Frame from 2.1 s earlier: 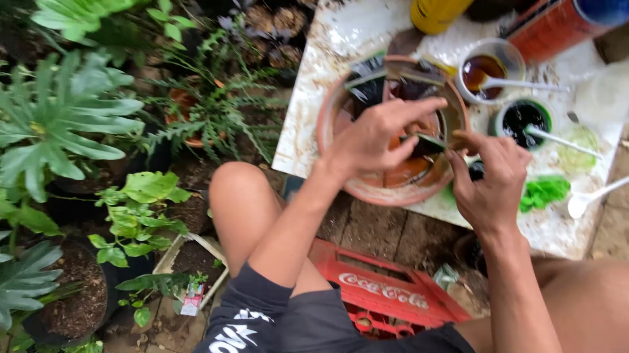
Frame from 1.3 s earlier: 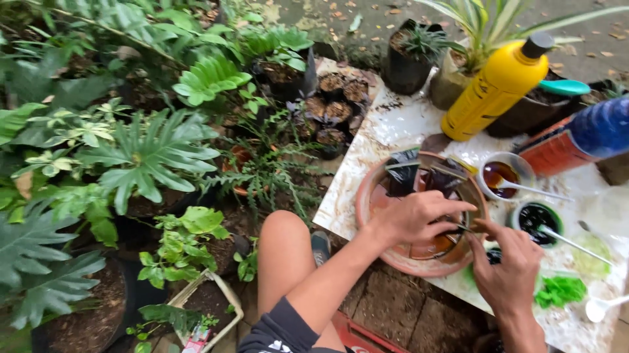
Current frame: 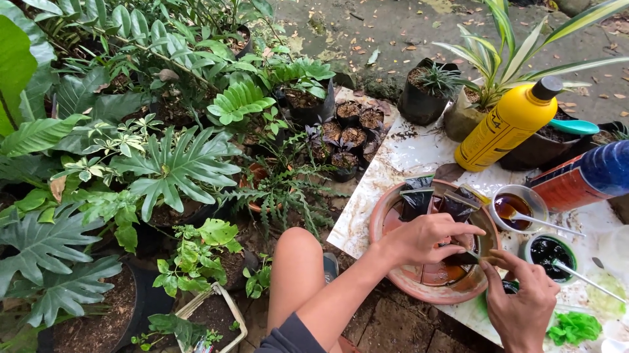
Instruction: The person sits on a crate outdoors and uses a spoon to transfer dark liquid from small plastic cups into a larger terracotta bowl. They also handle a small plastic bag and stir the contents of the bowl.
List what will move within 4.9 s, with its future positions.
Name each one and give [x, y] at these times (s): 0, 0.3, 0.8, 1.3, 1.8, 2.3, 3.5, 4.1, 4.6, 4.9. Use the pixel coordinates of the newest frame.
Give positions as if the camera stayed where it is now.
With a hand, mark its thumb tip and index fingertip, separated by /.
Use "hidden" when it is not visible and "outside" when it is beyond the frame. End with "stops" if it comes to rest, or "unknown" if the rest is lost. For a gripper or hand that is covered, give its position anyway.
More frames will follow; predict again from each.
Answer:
left hand: [459, 254]/[482, 232] [463, 255]/[488, 229] [464, 258]/[487, 229] [458, 251]/[480, 224] [460, 254]/[484, 220] [458, 251]/[483, 219] [465, 253]/[491, 219] [457, 244]/[481, 213] [457, 250]/[482, 219] [456, 247]/[477, 215]

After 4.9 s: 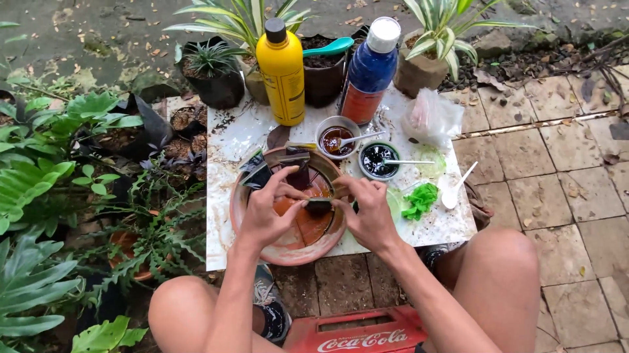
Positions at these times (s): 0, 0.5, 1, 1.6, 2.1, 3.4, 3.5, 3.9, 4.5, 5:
left hand: [304, 204]/[300, 168] [314, 201]/[316, 200] [320, 205]/[319, 202] [313, 205]/[320, 201] [309, 204]/[321, 198] [315, 204]/[318, 191] stops
right hand: [332, 201]/[333, 185] [331, 203]/[328, 190] [329, 206]/[324, 190] [332, 203]/[325, 188] [335, 201]/[326, 186] [335, 203]/[323, 177] [337, 205]/[327, 180] [337, 202]/[327, 186] [341, 195]/[336, 172] [339, 192]/[340, 173]

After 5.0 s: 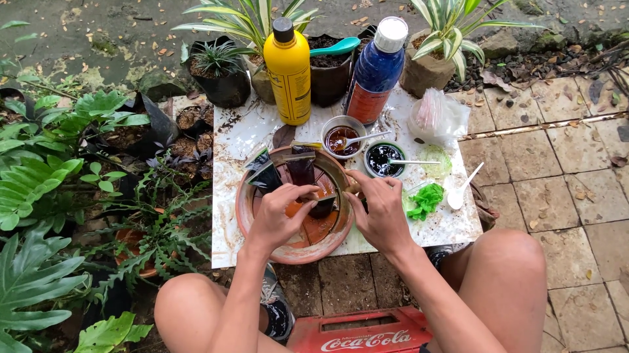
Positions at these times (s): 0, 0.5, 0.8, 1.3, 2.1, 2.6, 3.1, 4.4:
dark green liquid sachet: [322, 206] [290, 200] [272, 195] stops
left hand: [316, 202]/[319, 189] [284, 200]/[286, 184] [261, 194]/[259, 173] [257, 186]/[253, 167] [258, 192]/[250, 170] [253, 190]/[249, 171] [253, 190]/[250, 171] [266, 178]/[263, 164]
right hand: [344, 192]/[344, 173] [353, 187]/[359, 196] [352, 186]/[357, 192] [352, 188]/[355, 189] [350, 192]/[350, 190] [336, 203]/[341, 206] [336, 206]/[337, 207] [342, 196]/[346, 200]

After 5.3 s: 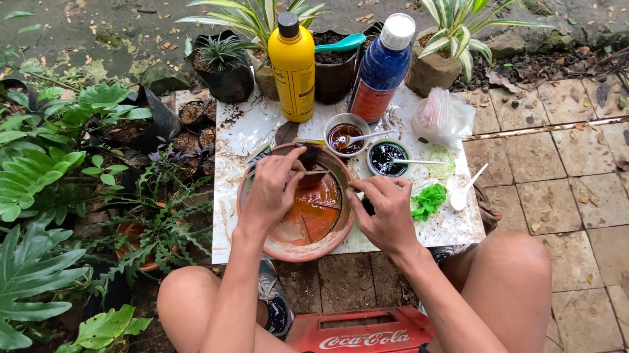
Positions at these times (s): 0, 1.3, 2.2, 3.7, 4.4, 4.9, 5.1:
brown liquid sachet with clear top: [311, 179] [325, 208] stops
left hand: [301, 175]/[305, 150] [331, 207]/[330, 176] [328, 208]/[328, 174] [318, 207]/[306, 167] [294, 161]/[285, 132] [303, 143]/[310, 118] [304, 142]/[313, 124]
right hand: [349, 192]/[349, 186] [340, 204]/[339, 206] [353, 203]/[341, 203] [340, 204]/[344, 202] stops

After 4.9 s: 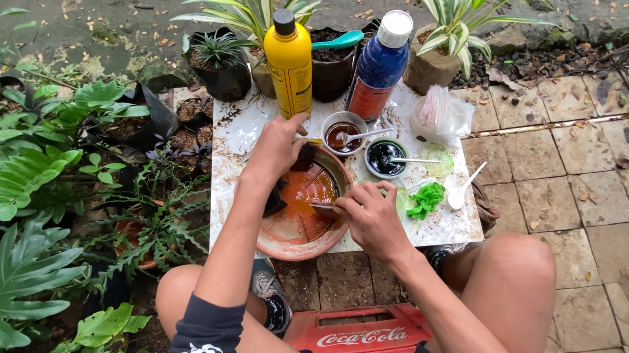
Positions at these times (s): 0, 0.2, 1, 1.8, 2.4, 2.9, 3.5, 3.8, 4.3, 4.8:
brown liquid sachet with clear top: [325, 210] [327, 210] [328, 209] [329, 210] [330, 210] [329, 209] [328, 211] [326, 209] [299, 177] [295, 164]
brown liquid sachet with yellow top: [306, 155] [306, 155] [299, 156] [297, 150] [300, 156] [297, 154] [296, 151] [293, 144] stops
left hand: [301, 142]/[308, 116] [301, 140]/[311, 122] [291, 148]/[298, 118] [288, 139]/[292, 106] [293, 148]/[297, 111] [286, 146]/[284, 104] [285, 141]/[281, 101] [259, 140]/[245, 108] [211, 150]/[185, 127] [230, 160]/[218, 139]
right hand: [334, 207]/[338, 205] [335, 206]/[339, 204] [338, 207]/[340, 205] [339, 206]/[341, 205] [339, 207]/[342, 205] [339, 207]/[342, 204] [339, 208]/[342, 205] [338, 204]/[340, 203] [310, 169]/[308, 169] [297, 149]/[300, 144]

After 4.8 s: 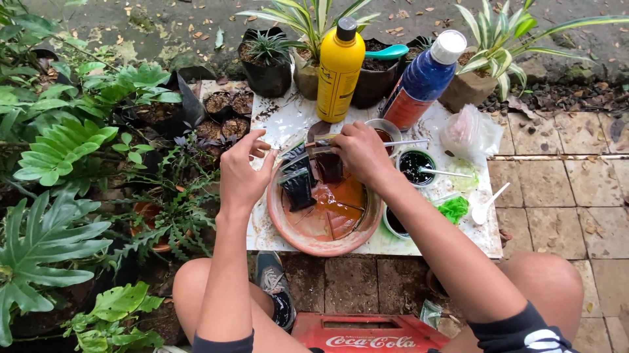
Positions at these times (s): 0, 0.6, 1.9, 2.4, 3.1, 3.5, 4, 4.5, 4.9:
left hand: [273, 152]/[264, 131] [278, 145]/[278, 146] [282, 138]/[275, 138] [276, 138]/[271, 139] stops
right hand: [332, 149]/[335, 145] [346, 155]/[348, 155] [478, 139]/[485, 129] [481, 139]/[488, 127] [486, 140]/[480, 129] [474, 139]/[484, 129] [482, 146]/[480, 135] [475, 140]/[485, 133] [478, 142]/[479, 135]

